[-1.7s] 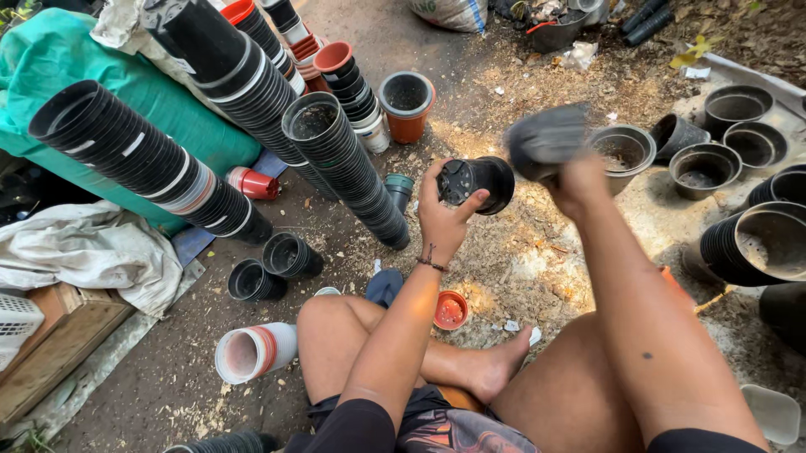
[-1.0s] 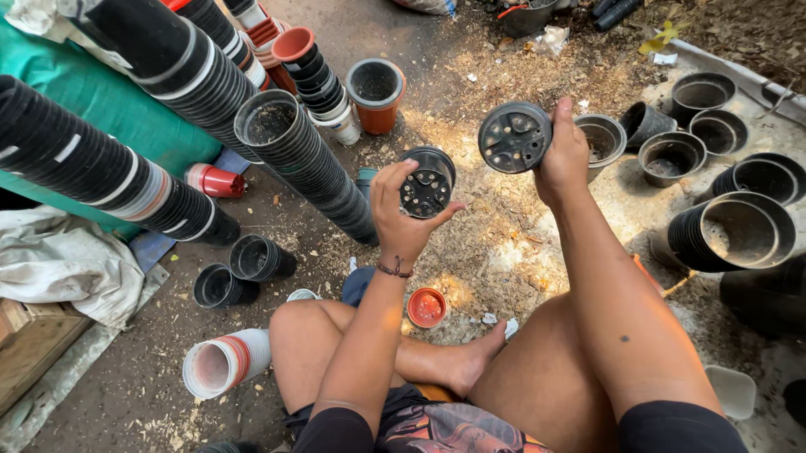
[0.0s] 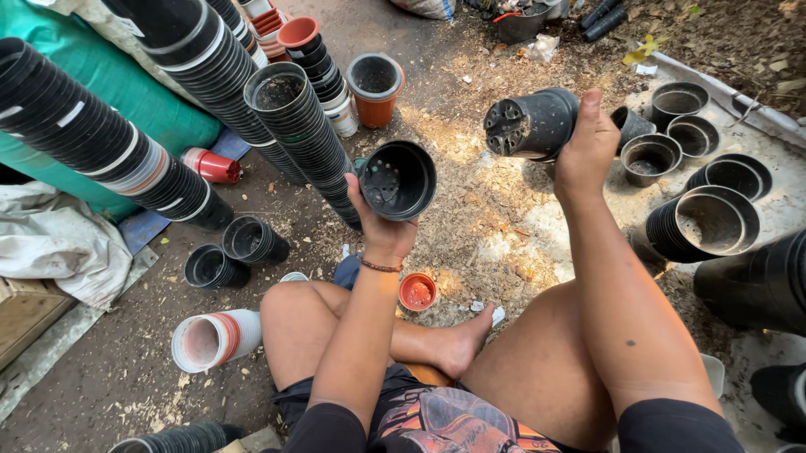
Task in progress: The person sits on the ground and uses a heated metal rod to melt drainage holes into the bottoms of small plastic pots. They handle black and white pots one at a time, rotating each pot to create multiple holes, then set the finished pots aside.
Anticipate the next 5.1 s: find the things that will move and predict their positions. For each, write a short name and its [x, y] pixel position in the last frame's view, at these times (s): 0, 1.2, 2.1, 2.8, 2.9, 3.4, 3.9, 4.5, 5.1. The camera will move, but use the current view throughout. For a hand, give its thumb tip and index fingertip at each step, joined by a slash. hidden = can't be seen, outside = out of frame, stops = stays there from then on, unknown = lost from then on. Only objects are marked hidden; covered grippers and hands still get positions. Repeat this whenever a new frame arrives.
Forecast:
black plastic pot: [397, 181] [393, 212] [337, 184] [391, 182] [397, 177] [407, 174] [400, 174] [364, 170] [377, 164]
small dirty black plastic pot: [531, 125] [459, 214] [421, 223] [451, 220] [456, 216] [455, 218] [447, 214] [427, 219] [431, 220]
left hand: [345, 177]/[388, 155] [331, 214]/[383, 160] [348, 181]/[375, 156] [384, 187]/[422, 172] [370, 187]/[422, 165] [357, 187]/[400, 154] [344, 192]/[385, 159] [361, 182]/[402, 162] [358, 182]/[408, 169]
right hand: [598, 101]/[559, 114] [435, 256]/[472, 242] [458, 251]/[464, 213] [442, 230]/[438, 214] [445, 224]/[443, 211] [435, 225]/[429, 211] [433, 219]/[428, 212] [442, 238]/[434, 220] [443, 242]/[439, 233]

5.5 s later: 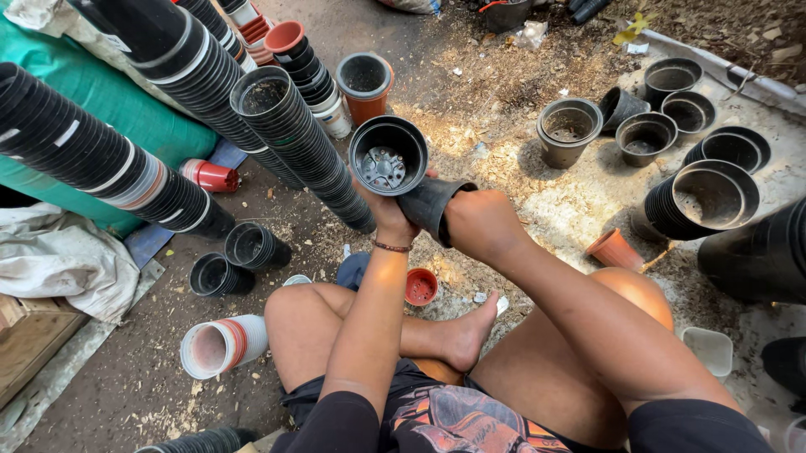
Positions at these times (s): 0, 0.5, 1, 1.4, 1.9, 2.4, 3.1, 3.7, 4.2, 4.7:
black plastic pot: [388, 156] [402, 154] [486, 148] [468, 125] [371, 121] [201, 49] [260, 83] stops
small dirty black plastic pot: [435, 208] [446, 199] [460, 185] [462, 178] [511, 142] [529, 136] [520, 137] [468, 179] [469, 185] [469, 189]
left hand: [346, 176]/[406, 150] [349, 165]/[393, 139] [455, 149]/[453, 97] [434, 134]/[433, 91] [319, 132]/[357, 109] [215, 42]/[180, 20] [272, 99]/[256, 95] [492, 217]/[460, 141] [477, 217]/[464, 155] [479, 219]/[464, 158]
right hand: [452, 224]/[460, 222] [448, 214]/[450, 203] [500, 149]/[495, 132] [467, 189]/[478, 123] [493, 184]/[528, 116] [511, 174]/[551, 112] [502, 179]/[540, 114] [467, 213]/[477, 144] [465, 208]/[477, 148] [465, 209]/[475, 151]

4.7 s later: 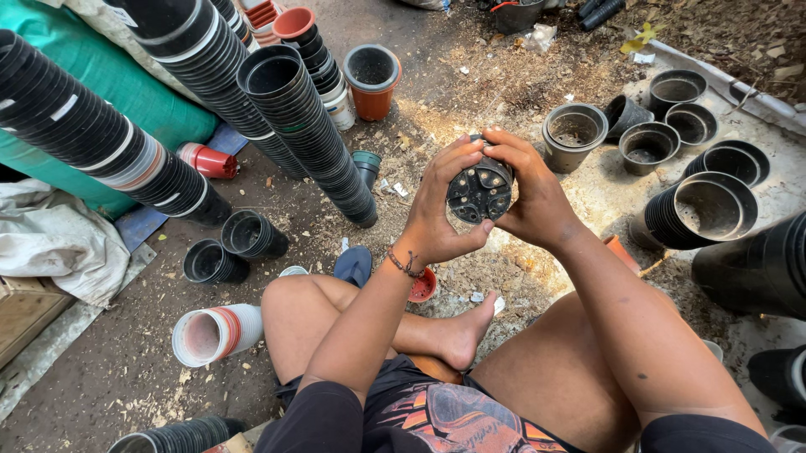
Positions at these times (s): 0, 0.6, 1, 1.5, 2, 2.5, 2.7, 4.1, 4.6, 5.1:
small dirty black plastic pot: [480, 190] [482, 193] [475, 187] [464, 181] [449, 158] [460, 188] [466, 187] [441, 167] [468, 170] [465, 173]
left hand: [488, 221]/[478, 158] [501, 228]/[474, 164] [494, 226]/[442, 186] [446, 193]/[419, 168] [401, 166]/[438, 159] [423, 180]/[459, 154] [438, 179]/[464, 152] [400, 149]/[444, 143] [426, 156]/[470, 158] [429, 154]/[464, 155]
right hand: [473, 210]/[488, 152] [474, 212]/[492, 153] [472, 222]/[488, 154] [456, 214]/[483, 156] [479, 182]/[497, 144] [474, 216]/[482, 217] [470, 219]/[476, 218] [496, 178]/[506, 177] [423, 233]/[465, 201] [430, 234]/[463, 203]

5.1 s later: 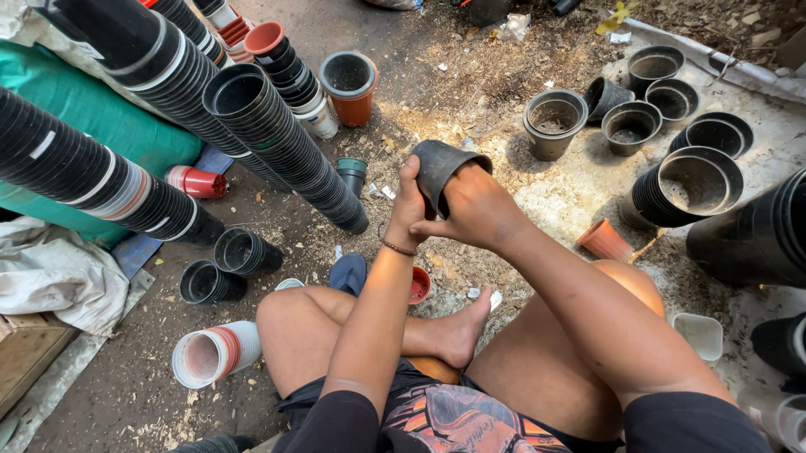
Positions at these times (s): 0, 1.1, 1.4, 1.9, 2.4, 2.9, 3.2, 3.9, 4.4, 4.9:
small dirty black plastic pot: [446, 171] [421, 154] [439, 163] [457, 189] [451, 189] [424, 193] [422, 197] [436, 219] [482, 238] [498, 247]
soldering iron with wooden handle: hidden hidden hidden hidden [649, 448] [649, 448] [633, 436] [650, 389] [674, 322] [631, 317]
left hand: [408, 155]/[444, 153] [450, 170]/[406, 131] [470, 179]/[434, 139] [482, 206]/[452, 160] [410, 172]/[446, 159] [400, 170]/[441, 170] [382, 174]/[435, 180] [461, 252]/[430, 193] [487, 271]/[483, 210] [508, 287]/[505, 220]
right hand: [415, 236]/[445, 201] [490, 138]/[519, 92] [491, 144]/[497, 108] [486, 164]/[487, 153] [744, 306]/[714, 328] [697, 448]/[613, 421] [682, 446]/[624, 409] outside [718, 348]/[685, 328] [650, 350]/[626, 325]

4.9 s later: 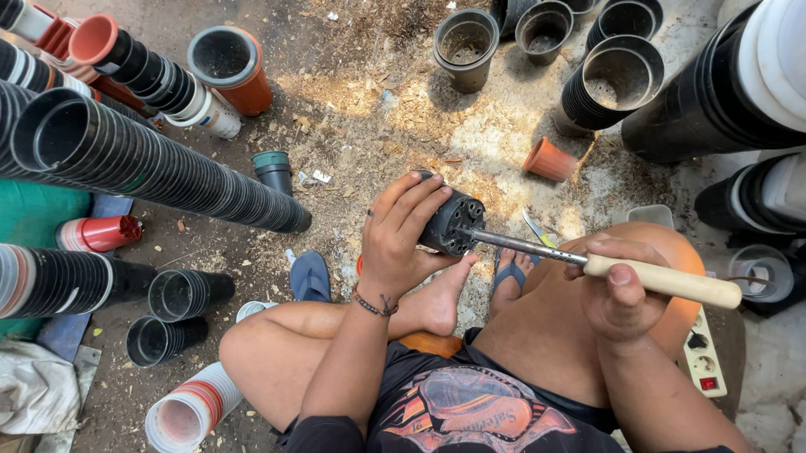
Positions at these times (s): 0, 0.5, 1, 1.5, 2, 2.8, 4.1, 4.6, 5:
soldering iron with wooden handle: [594, 264] [591, 266] [592, 270] [592, 273] [583, 278] [585, 277] [594, 277] [590, 281] [603, 279]
left hand: [473, 254]/[447, 192] [472, 252]/[448, 193] [467, 245]/[452, 195] [463, 243]/[456, 194] [459, 242]/[457, 196] [468, 245]/[458, 195] [465, 248]/[450, 199] [467, 250]/[461, 203] [464, 247]/[452, 201]
right hand: [619, 273]/[592, 254] [615, 276]/[593, 255] [607, 282]/[590, 254] [603, 288]/[589, 260] [591, 288]/[574, 260] [587, 285]/[573, 260] [600, 287]/[587, 261] [596, 290]/[583, 264] [610, 283]/[596, 258]

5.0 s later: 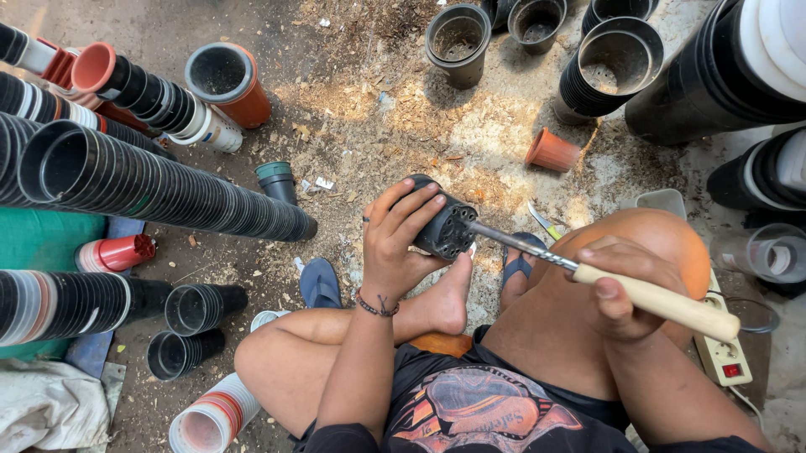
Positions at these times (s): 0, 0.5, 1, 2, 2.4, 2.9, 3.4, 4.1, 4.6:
small dirty black plastic pot: [442, 223] [443, 225] [432, 221] [429, 227] [429, 235] [430, 238] [429, 238] [430, 225] [426, 200]
soldering iron with wooden handle: [584, 273] [585, 267] [587, 271] [592, 270] [594, 268] [594, 270] [595, 272] [595, 264] [598, 259]
left hand: [459, 246]/[443, 201] [459, 249]/[440, 202] [455, 247]/[423, 196] [454, 254]/[421, 197] [450, 266]/[429, 200] [449, 270]/[432, 199] [447, 271]/[431, 201] [444, 260]/[421, 191] [442, 241]/[413, 181]
right hand: [604, 275]/[589, 250] [601, 275]/[588, 250] [608, 277]/[589, 252] [620, 278]/[599, 249] [624, 275]/[600, 251] [626, 274]/[597, 256] [629, 278]/[599, 260] [626, 268]/[600, 251] [626, 271]/[598, 248]

